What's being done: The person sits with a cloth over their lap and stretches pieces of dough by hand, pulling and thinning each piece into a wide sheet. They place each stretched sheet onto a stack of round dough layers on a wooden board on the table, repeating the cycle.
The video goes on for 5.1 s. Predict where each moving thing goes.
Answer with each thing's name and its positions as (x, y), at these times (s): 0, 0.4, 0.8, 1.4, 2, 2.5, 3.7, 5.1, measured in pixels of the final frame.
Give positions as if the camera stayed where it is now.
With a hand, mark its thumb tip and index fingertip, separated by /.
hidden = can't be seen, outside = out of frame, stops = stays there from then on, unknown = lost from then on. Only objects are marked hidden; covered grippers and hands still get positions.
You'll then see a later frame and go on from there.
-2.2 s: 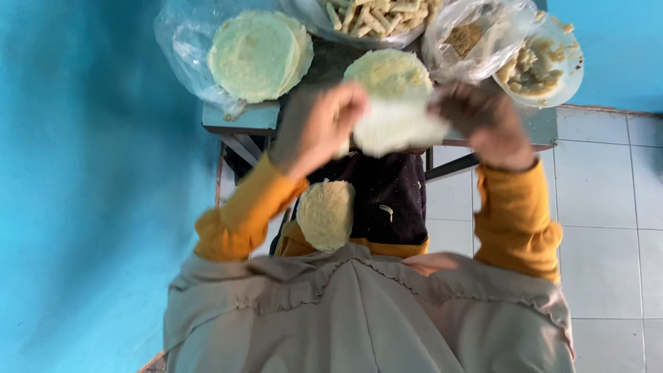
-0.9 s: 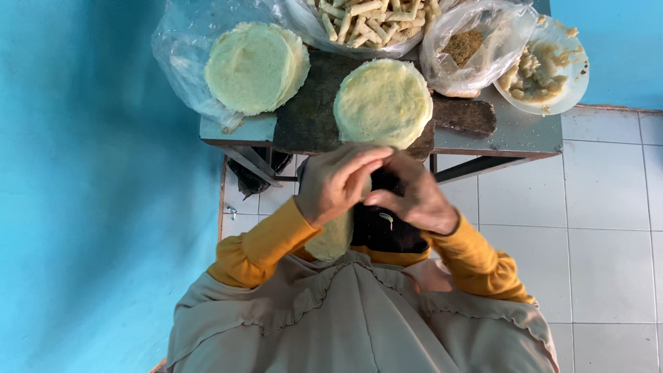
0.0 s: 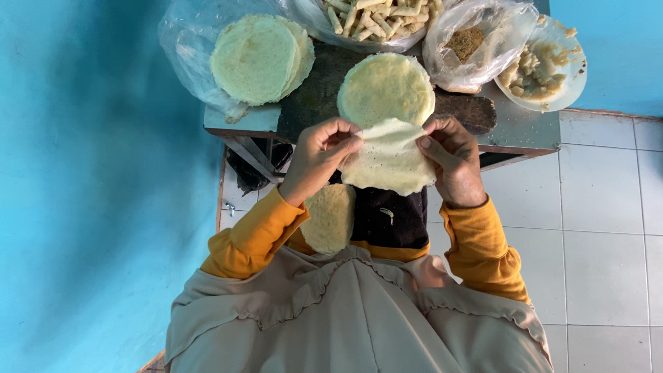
thin round dough sheet: (388, 157) (384, 101) (384, 103) (388, 101) (393, 98) (389, 104) stops
small bunch of dough sheets: (327, 219) (327, 219) (327, 219) (327, 219) (327, 219) (331, 223) (362, 209) (364, 222)
left hand: (359, 141)/(360, 139) (366, 73)/(361, 64) (362, 77)/(357, 69) (367, 70)/(363, 64) (388, 120)/(377, 78) (320, 212)/(319, 221) (355, 215)/(365, 208) (362, 221)/(364, 200)
right hand: (424, 140)/(428, 132) (407, 80)/(413, 67) (407, 85)/(411, 64) (414, 75)/(420, 70) (423, 109)/(426, 80) (351, 198)/(350, 190) (379, 211)/(376, 207) (371, 215)/(376, 205)

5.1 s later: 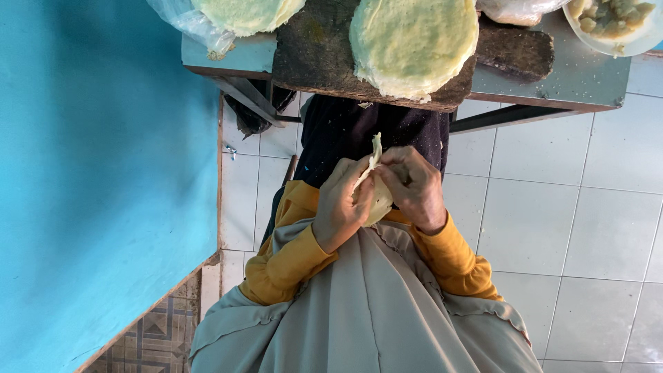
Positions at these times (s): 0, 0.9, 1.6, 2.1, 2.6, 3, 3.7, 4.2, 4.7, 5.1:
small bunch of dough sheets: (373, 184) (370, 176) (371, 184) (363, 183) (340, 166) (346, 175) (349, 172) (349, 174) stops
thin round dough sheet: hidden hidden hidden (398, 174) (411, 162) (446, 117) (414, 31) (403, 40) (403, 39) (398, 37)
left hand: (370, 178)/(373, 155) (360, 178)/(369, 165) (355, 177)/(361, 168) (354, 169)/(361, 169) (312, 161)/(319, 152) (339, 156)/(337, 142) (345, 155)/(343, 141) (347, 156)/(345, 143) (347, 155)/(344, 143) (349, 156)/(350, 152)
right hand: (380, 170)/(386, 159) (393, 161)/(396, 157) (376, 170)/(384, 158) (402, 150)/(402, 152) (433, 144)/(433, 142) (478, 94)/(481, 94) outside outside outside outside

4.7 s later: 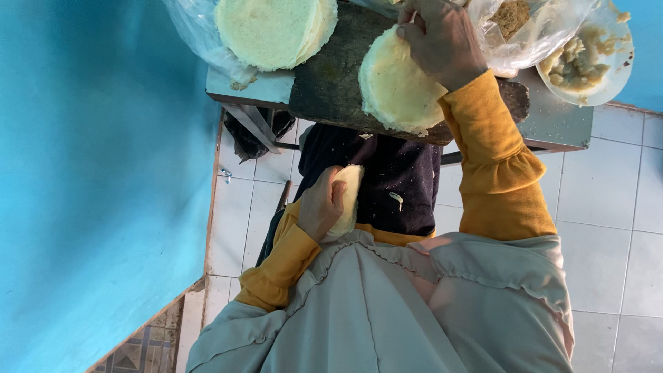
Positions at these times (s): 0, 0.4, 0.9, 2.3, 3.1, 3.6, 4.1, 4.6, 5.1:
small bunch of dough sheets: (346, 199) (344, 202) (385, 183) (366, 181) (371, 179) (367, 201) (364, 207) (366, 195) (318, 192)
thin round dough sheet: (400, 81) (397, 79) (414, 80) stops
thin round dough sheet: hidden hidden hidden hidden hidden hidden (392, 202) (401, 192) (454, 166)
left hand: (343, 182)/(341, 170) (345, 182)/(346, 179) (350, 182)/(364, 172) (363, 197)/(367, 193) (368, 201)/(373, 180) (354, 191)/(364, 180) (348, 189)/(360, 191) (354, 195)/(359, 188) (291, 177)/(304, 167)
right hand: (407, 30)/(411, 26) (413, 32)/(415, 17) (417, 158)/(422, 146) (378, 202)/(381, 193) (380, 195)/(383, 185) (389, 190)/(397, 179) (395, 181)/(394, 181) (412, 183)/(414, 169) (461, 154)/(456, 155)

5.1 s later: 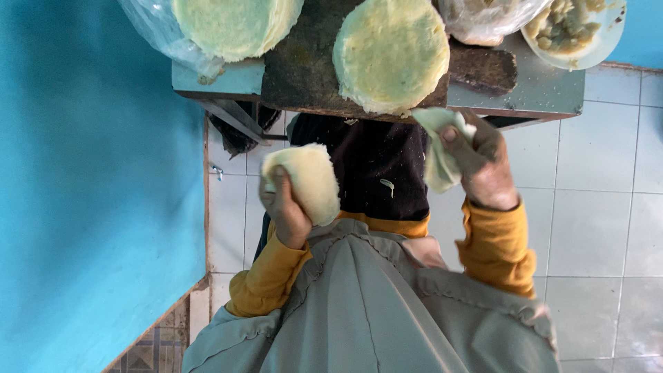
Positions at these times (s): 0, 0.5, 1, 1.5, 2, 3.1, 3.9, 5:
small bunch of dough sheets: (308, 182) (328, 184) (340, 185) (350, 167) (367, 170) (357, 202) (327, 202) (317, 104)
thin round dough sheet: (442, 145) (385, 39) (392, 48) (394, 54) (394, 54) (394, 54) (394, 54) hidden
thin round dough sheet: hidden hidden hidden hidden hidden (381, 176) (386, 142) (383, 51)
left hand: (278, 170)/(292, 158) (310, 164)/(321, 157) (325, 164)/(333, 159) (322, 162)/(335, 147) (365, 188)/(365, 164) (341, 180)/(345, 172) (352, 150)/(354, 154) (330, 32)/(324, 45)
right hand: (451, 131)/(445, 133) (407, 18)/(408, 9) (431, 52)/(446, 7) (375, 174)/(380, 145) (378, 179)/(384, 163) (401, 188)/(389, 157) (404, 121)/(394, 111) (409, 45)/(411, 16)

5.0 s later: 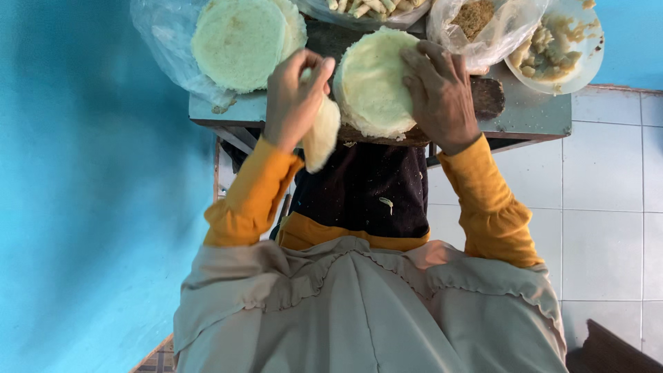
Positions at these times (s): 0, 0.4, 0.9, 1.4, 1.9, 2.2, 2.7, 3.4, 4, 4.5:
small bunch of dough sheets: (321, 130) (371, 166) (395, 179) (372, 181) (370, 182) (370, 185) (372, 194) (369, 194) (365, 194) (367, 203)
left hand: (333, 65)/(327, 76) (371, 152)/(364, 128) (372, 188)/(373, 169) (371, 193)/(372, 168) (370, 194)/(368, 169) (366, 188)/(367, 181) (366, 198)/(368, 196) (373, 202)/(369, 200) (367, 204)/(367, 196) (367, 207)/(367, 194)
right hand: (406, 75)/(407, 49) (407, 151)/(410, 144) (425, 145)/(429, 144) (377, 198)/(384, 183) (383, 196)/(381, 183) (384, 196)/(380, 185) (391, 199)/(380, 190) (380, 205)/(378, 197) (378, 202)/(381, 189) (386, 197)/(384, 192)

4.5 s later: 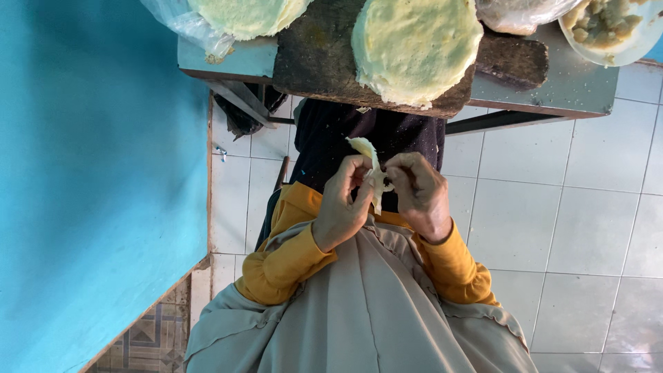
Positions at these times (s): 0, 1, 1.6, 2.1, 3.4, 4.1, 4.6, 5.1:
small bunch of dough sheets: (373, 174) (369, 177) (371, 173) (374, 173) (473, 170) (403, 210) (398, 185) (398, 185)
thin round dough sheet: hidden hidden hidden hidden (299, 152) (376, 186) outside (407, 31)
left hand: (373, 179)/(374, 165) (370, 179)/(372, 160) (372, 176)/(368, 164) (366, 181)/(366, 177) (285, 145)/(300, 148) (376, 170)/(390, 172) outside (368, 70)/(377, 59)
right hand: (394, 169)/(392, 164) (397, 171)/(387, 170) (390, 183)/(386, 177) (383, 180)/(378, 172) (500, 148)/(501, 146) (404, 192)/(399, 154) (510, 6)/(505, 5) (443, 73)/(434, 65)

